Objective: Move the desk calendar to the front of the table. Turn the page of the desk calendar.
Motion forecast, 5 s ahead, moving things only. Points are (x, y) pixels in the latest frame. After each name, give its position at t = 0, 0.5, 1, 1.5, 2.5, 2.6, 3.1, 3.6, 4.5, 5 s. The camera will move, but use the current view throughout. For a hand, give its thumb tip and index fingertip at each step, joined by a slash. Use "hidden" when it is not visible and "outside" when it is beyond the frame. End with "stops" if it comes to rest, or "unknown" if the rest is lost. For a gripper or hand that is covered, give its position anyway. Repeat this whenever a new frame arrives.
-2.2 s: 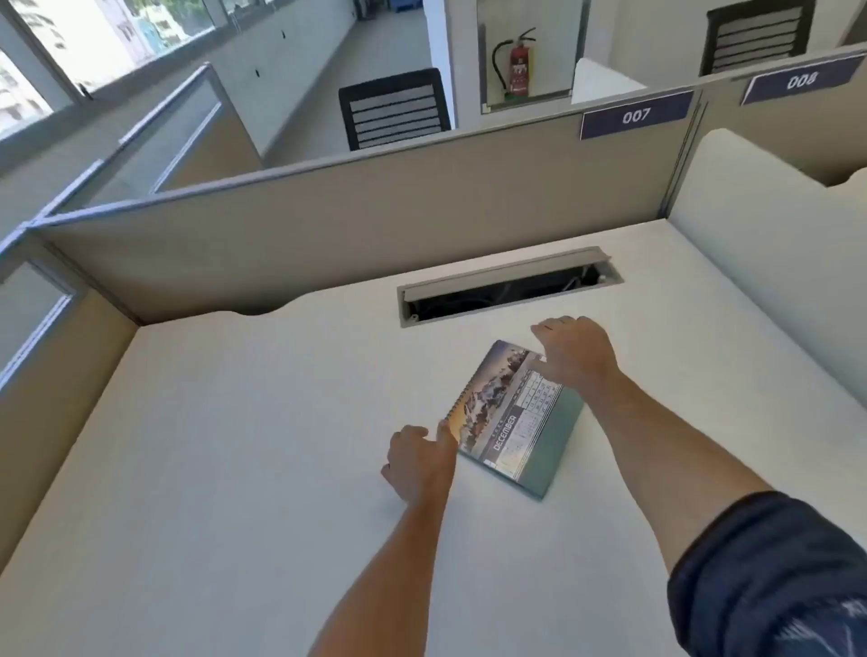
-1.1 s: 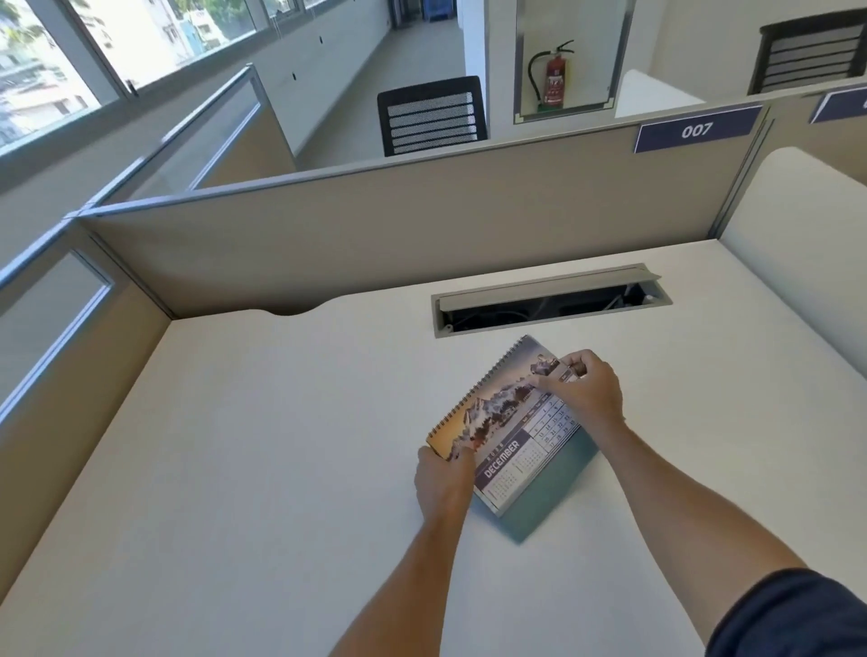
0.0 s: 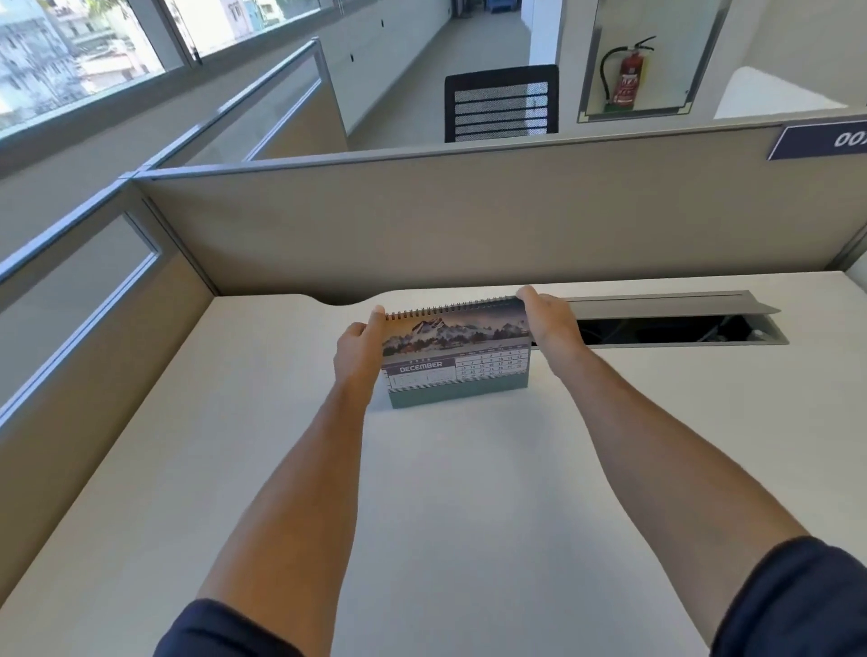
left hand: (375, 307)/(382, 333) (372, 316)/(372, 340) (383, 327)/(387, 336) (388, 328)/(375, 331) (321, 331)/(357, 342) (351, 332)/(367, 338) (380, 343)/(372, 340) stops
right hand: (522, 291)/(537, 313) (524, 292)/(540, 320) (528, 302)/(535, 322) (522, 297)/(523, 302) (558, 309)/(533, 293) (538, 293)/(528, 303) (523, 298)/(536, 313) (522, 302)/(533, 312) (522, 300)/(534, 310) (518, 301)/(527, 307)

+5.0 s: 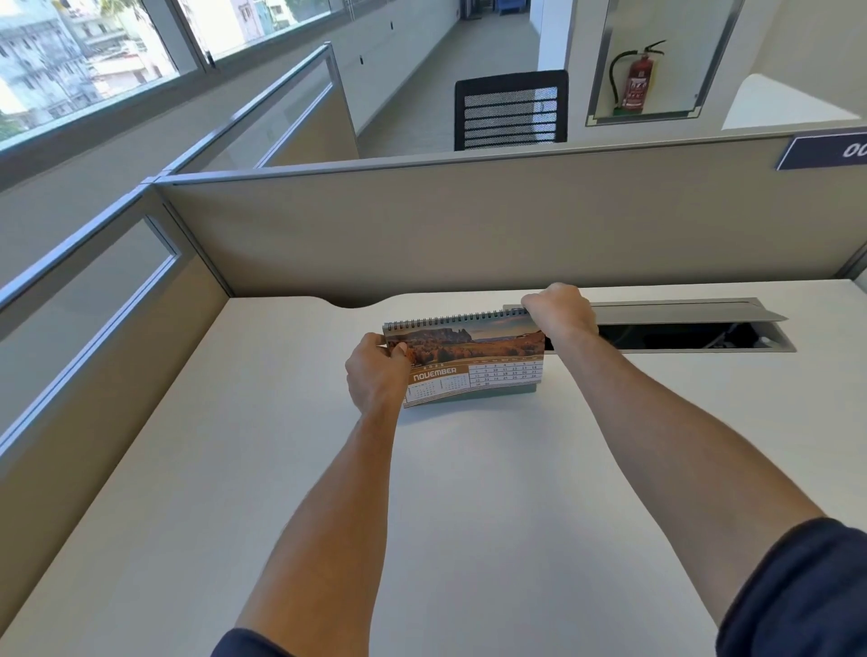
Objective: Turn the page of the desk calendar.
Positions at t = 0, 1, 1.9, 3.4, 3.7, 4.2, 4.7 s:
left hand: (394, 343)/(386, 343) (396, 343)/(386, 342) (397, 343)/(386, 344) (393, 334)/(400, 353) stops
right hand: (529, 306)/(537, 313) (530, 307)/(545, 312) (535, 307)/(527, 264) (533, 305)/(544, 316) (534, 307)/(542, 317) (531, 308)/(542, 315) (533, 315)/(531, 306)

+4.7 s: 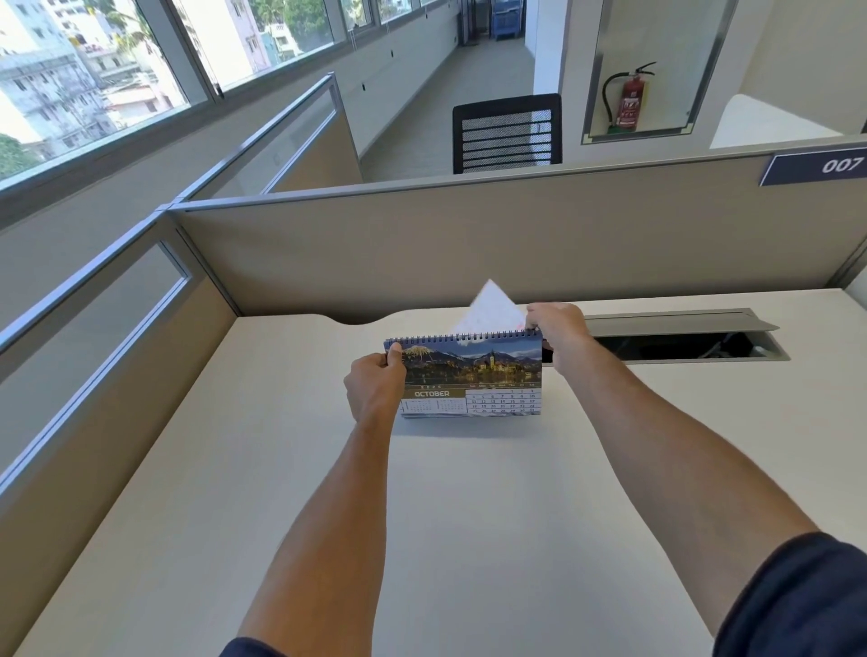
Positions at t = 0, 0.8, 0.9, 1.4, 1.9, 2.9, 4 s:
left hand: (391, 344)/(398, 369) (392, 344)/(390, 361) (392, 344)/(390, 362) (386, 351)/(378, 356) (362, 337)/(378, 349) (388, 342)/(387, 345) (394, 339)/(393, 357)
right hand: (529, 329)/(527, 320) (523, 294)/(525, 293) (522, 298)/(525, 297) (536, 334)/(533, 327) (542, 329)/(538, 324) (526, 325)/(540, 332) (519, 322)/(523, 322)

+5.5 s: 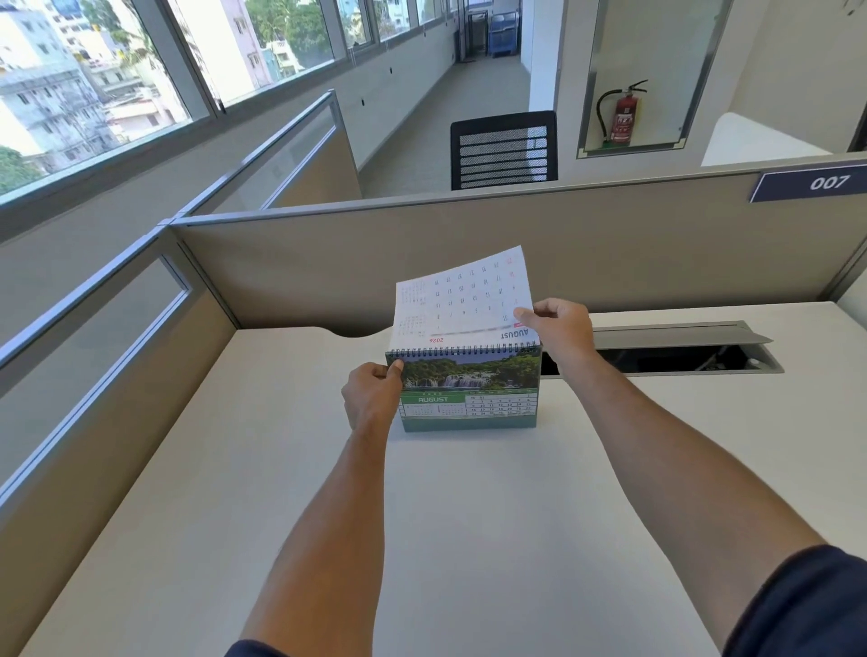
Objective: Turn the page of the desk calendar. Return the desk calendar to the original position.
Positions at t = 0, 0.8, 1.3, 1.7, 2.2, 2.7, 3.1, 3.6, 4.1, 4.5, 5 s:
left hand: (393, 359)/(392, 379) (392, 357)/(392, 376) (390, 356)/(394, 381) (336, 346)/(395, 374) (384, 348)/(391, 381) (387, 348)/(390, 376) (386, 350)/(391, 377) (388, 352)/(393, 380) (360, 346)/(393, 376) (389, 348)/(385, 370) (391, 346)/(390, 359)
right hand: (518, 312)/(525, 323) (527, 315)/(521, 296) (543, 313)/(542, 316) (527, 329)/(532, 340) (527, 324)/(539, 356) (524, 328)/(538, 351) (527, 339)/(535, 356) (536, 347)/(518, 326) (553, 347)/(533, 340) (532, 333)/(547, 361) (529, 333)/(544, 350)

